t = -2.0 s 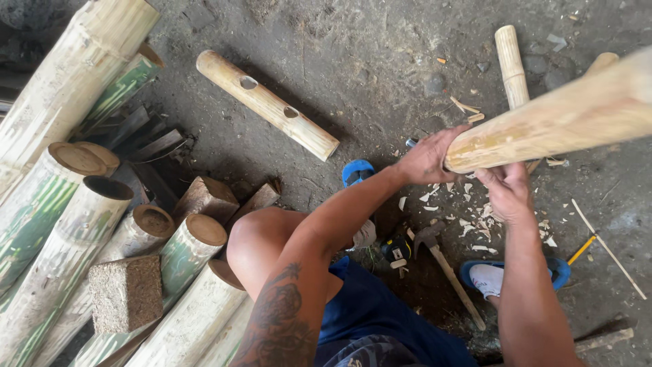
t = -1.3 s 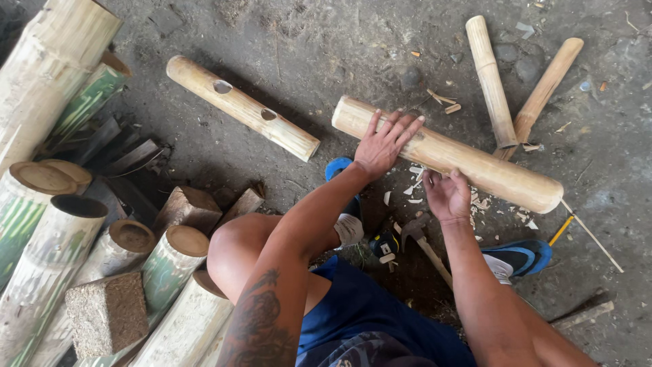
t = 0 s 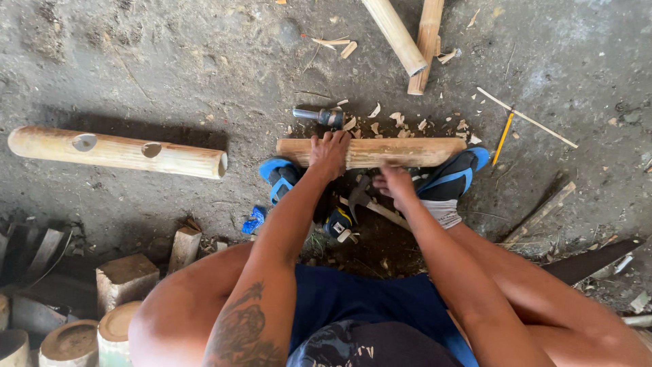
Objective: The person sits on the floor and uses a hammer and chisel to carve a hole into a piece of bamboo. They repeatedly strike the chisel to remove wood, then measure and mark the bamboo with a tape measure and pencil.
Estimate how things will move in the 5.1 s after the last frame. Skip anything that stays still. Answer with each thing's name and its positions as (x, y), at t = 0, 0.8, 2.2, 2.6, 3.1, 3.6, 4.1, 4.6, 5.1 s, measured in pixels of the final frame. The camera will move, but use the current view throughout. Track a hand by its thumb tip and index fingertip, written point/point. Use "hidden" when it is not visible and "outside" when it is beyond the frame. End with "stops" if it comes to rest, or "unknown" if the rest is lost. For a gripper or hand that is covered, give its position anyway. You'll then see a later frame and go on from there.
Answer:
black and yellow tape measure: (339, 223) (344, 221) (397, 179) (368, 163) (370, 156) (368, 157) (330, 162) stops
yellow pencil: (503, 138) (503, 138) (503, 138) (510, 114) (527, 151) (527, 129) (414, 161) (403, 155) (400, 154)
left hand: (338, 163)/(348, 136) (351, 167)/(350, 160) (423, 175)/(410, 150) (398, 140)/(387, 139) (401, 139)/(386, 138) (395, 146)/(383, 139) (346, 137)/(336, 132) stops
right hand: (379, 164)/(380, 172) (342, 238)/(344, 201) (446, 147)/(447, 141) (494, 133)/(502, 136) (489, 151)/(502, 152) (503, 140)/(518, 142) (392, 150)/(396, 145) (381, 147)/(385, 146) (382, 146)/(385, 145)

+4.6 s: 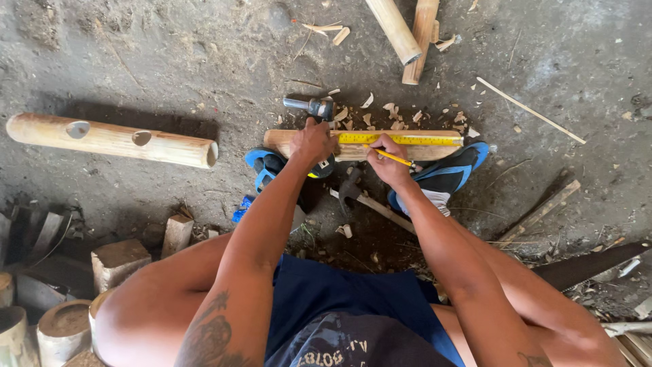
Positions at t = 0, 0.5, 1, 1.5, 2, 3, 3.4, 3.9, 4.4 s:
black and yellow tape measure: (322, 164) (322, 167) (325, 166) (319, 169) (275, 162) (248, 162) (318, 172) (324, 175) (323, 174)
yellow pencil: (394, 158) (391, 157) (444, 146) (423, 148) (375, 149) (376, 148) (400, 153) (399, 154) (397, 159)
left hand: (337, 140)/(328, 133) (339, 140)/(328, 136) (341, 140)/(329, 130) (340, 148)/(328, 142) (289, 144)/(282, 139) (261, 136)/(245, 126) (333, 144)/(320, 132) (339, 148)/(326, 139) (339, 148)/(323, 138)
right hand: (371, 150)/(375, 149) (372, 148)/(375, 148) (439, 140)/(440, 135) (414, 139)/(415, 136) (360, 139)/(364, 136) (361, 138)/(364, 135) (386, 145)/(390, 140) stops

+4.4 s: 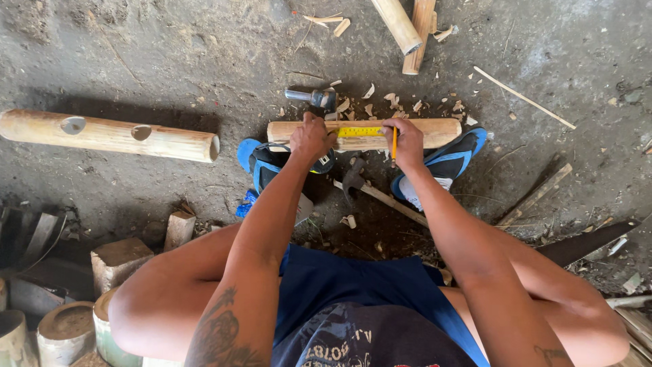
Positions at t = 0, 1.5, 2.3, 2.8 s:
yellow pencil: (394, 144) (412, 123) (373, 148) (373, 142)
left hand: (337, 136)/(320, 127) (336, 137)/(321, 127) (334, 137)/(321, 127) (327, 124)/(318, 123)
right hand: (384, 129)/(386, 124) (388, 126)/(393, 125) (352, 141)/(355, 139) (355, 137)/(358, 135)

